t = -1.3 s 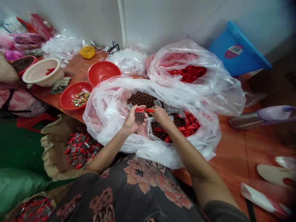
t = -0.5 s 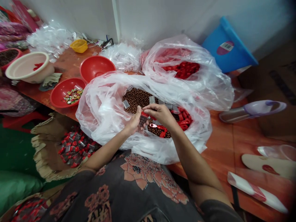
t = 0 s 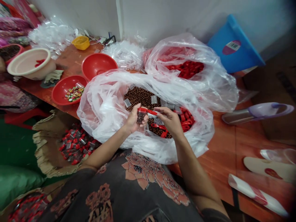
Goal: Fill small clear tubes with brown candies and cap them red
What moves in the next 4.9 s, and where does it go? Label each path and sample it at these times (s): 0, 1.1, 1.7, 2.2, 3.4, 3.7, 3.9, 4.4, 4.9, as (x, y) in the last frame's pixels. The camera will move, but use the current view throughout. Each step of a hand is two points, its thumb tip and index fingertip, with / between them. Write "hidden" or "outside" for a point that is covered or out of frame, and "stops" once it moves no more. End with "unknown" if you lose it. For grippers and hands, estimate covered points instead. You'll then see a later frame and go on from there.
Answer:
small clear tube: (141, 117) (150, 132) (149, 138) hidden (136, 127) stops
red plastic cap: (145, 110) (152, 125) (150, 132) hidden (143, 128) stops
small clear tube: hidden hidden (153, 120) hidden (148, 106) (150, 106) (153, 111) (154, 122) (154, 123)
red plastic cap: hidden hidden hidden hidden (153, 127) (162, 120) (170, 115) (163, 120) (161, 121)
left hand: (141, 102)/(147, 112) (151, 117)/(153, 128) (151, 127)/(154, 128) unknown
right hand: (156, 112)/(153, 108) (147, 134)/(152, 120) (142, 143)/(147, 129) (152, 137)/(151, 129) (158, 129)/(155, 126) (165, 124)/(164, 117) (170, 121)/(169, 114) (168, 122)/(164, 121) (166, 126)/(161, 118)

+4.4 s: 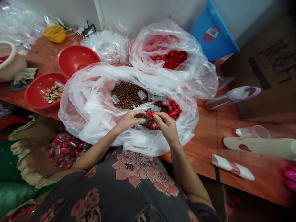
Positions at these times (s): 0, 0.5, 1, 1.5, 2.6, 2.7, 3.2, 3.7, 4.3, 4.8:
small clear tube: (142, 117) (142, 117) (144, 118) (145, 120) (142, 128) (140, 127) (141, 128) (140, 129) (138, 128) (132, 126)
red plastic cap: (150, 114) (149, 115) (150, 116) (151, 118) (143, 121) (144, 120) (143, 121) (140, 122) (141, 122) (135, 125)
left hand: (146, 121)/(148, 116) (145, 122)/(149, 116) (146, 122)/(149, 116) (146, 123)/(151, 119) (141, 115)/(148, 116) (141, 115)/(147, 114) (141, 111)/(149, 115) (139, 113)/(147, 116) (138, 110)/(140, 111) (119, 103)/(119, 100)
right hand: (155, 115)/(152, 115) (154, 119)/(148, 112) (155, 121)/(149, 113) (156, 123)/(150, 116) (142, 133)/(144, 118) (146, 128)/(150, 116) (136, 133)/(143, 115) (136, 134)/(139, 117) (135, 134)/(139, 120) (151, 121)/(148, 119)

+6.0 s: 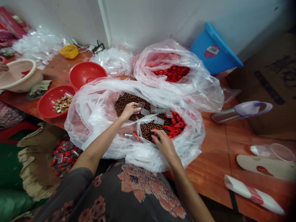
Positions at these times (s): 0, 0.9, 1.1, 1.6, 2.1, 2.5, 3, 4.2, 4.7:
small clear tube: (138, 109) (139, 116) (141, 117) (152, 130) (150, 134) (150, 137) (148, 138) (146, 134) (143, 139)
red plastic cap: (154, 133) (159, 133) (162, 129) (160, 125) (154, 128) (151, 129) (148, 130) (146, 127) (143, 131)
left hand: (143, 109)/(139, 107) (141, 121)/(140, 115) (144, 123)/(144, 117) (151, 134)/(152, 128) (151, 136)/(153, 130) (149, 127)/(151, 129) (147, 124)/(152, 124) (145, 120)/(150, 120) (143, 126)/(148, 125)
right hand: (154, 135)/(151, 130) (159, 132)/(163, 124) (162, 131)/(166, 132) (160, 130)/(161, 122) (151, 136)/(152, 124) (145, 139)/(148, 125) (144, 142)/(147, 126) (139, 138)/(146, 121) (138, 143)/(142, 128)

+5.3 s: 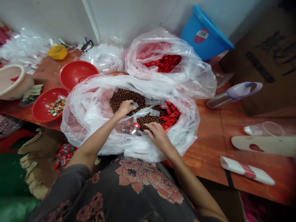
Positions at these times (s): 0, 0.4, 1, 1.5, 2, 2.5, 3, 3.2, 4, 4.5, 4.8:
small clear tube: (135, 105) (137, 103) (135, 102) (141, 125) (142, 126) (144, 130) (143, 129) (143, 130) (138, 136) (138, 138) (138, 140)
red plastic cap: hidden (163, 119) (160, 118) (157, 118) (152, 122) (148, 121) (144, 123) (143, 123) (139, 128) (139, 130) (138, 133)
left hand: (135, 108)/(135, 105) (141, 103)/(139, 101) (140, 105)/(138, 103) (144, 128)/(146, 123) (146, 130)/(147, 124) (149, 134)/(152, 128) (147, 133)/(149, 127) (147, 133)/(148, 128) (136, 118)/(148, 123) (139, 124)/(145, 122) (138, 126)/(142, 122)
right hand: (145, 130)/(143, 125) (163, 120)/(162, 116) (158, 118)/(160, 118) (159, 117)/(158, 111) (153, 123)/(153, 117) (153, 125)/(149, 119) (146, 134)/(145, 120) (142, 135)/(144, 120) (139, 139)/(142, 125) (138, 141)/(139, 126) (137, 142)/(138, 128)

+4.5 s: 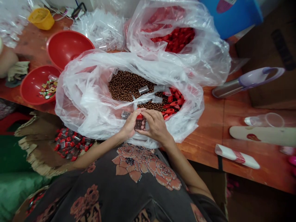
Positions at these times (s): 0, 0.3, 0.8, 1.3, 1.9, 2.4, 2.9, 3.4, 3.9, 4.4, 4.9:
small clear tube: (125, 115) (125, 115) (121, 113) (118, 111) (111, 122) hidden hidden hidden hidden hidden hidden
red plastic cap: hidden hidden hidden (119, 103) (112, 113) hidden hidden hidden hidden hidden hidden
small clear tube: (140, 124) (139, 126) (137, 118) (146, 110) (133, 112) hidden hidden hidden hidden hidden hidden
small clear tube: (143, 89) (143, 89) (143, 89) (143, 89) (143, 89) (143, 89) (143, 89) (143, 87) (134, 92) (133, 90) (139, 88)
left hand: (141, 110)/(147, 108) (140, 112)/(143, 108) (130, 121)/(133, 116) (124, 111)/(128, 108) (120, 120)/(122, 113) unknown
right hand: (138, 127)/(141, 112) (137, 129)/(139, 114) (141, 119)/(134, 113) (142, 111)/(141, 105) (132, 111)/(130, 109) (141, 116)/(138, 113) (170, 107)/(166, 107) (168, 99)/(170, 94) (167, 100)/(168, 97) (177, 102)/(173, 98) (164, 104)/(167, 99)

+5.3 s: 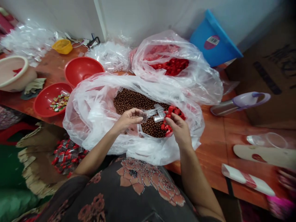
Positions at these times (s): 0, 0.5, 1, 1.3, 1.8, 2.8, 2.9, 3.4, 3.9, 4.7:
small clear tube: (142, 116) (145, 126) (146, 129) (145, 132) (135, 127) (141, 132) (140, 131) (144, 132) (141, 134) hidden
red plastic cap: (168, 117) (149, 118) (146, 121) (144, 123) (135, 119) (139, 123) (140, 122) (142, 123) (142, 126) hidden
left hand: (144, 118)/(142, 113) (146, 130)/(148, 123) (146, 125)/(149, 124) (136, 118)/(149, 124) (127, 113)/(139, 118) (131, 117)/(146, 114) (130, 116)/(145, 112) (135, 114)/(149, 114) (141, 118)/(147, 125) (155, 119)/(159, 119)
right hand: (166, 117)/(166, 112) (153, 123)/(150, 118) (143, 134)/(147, 119) (141, 136)/(145, 122) (152, 127)/(151, 127) (139, 137)/(140, 121) (136, 137)/(140, 118) (139, 136)/(144, 116) (138, 140)/(141, 121) (138, 145)/(140, 132)

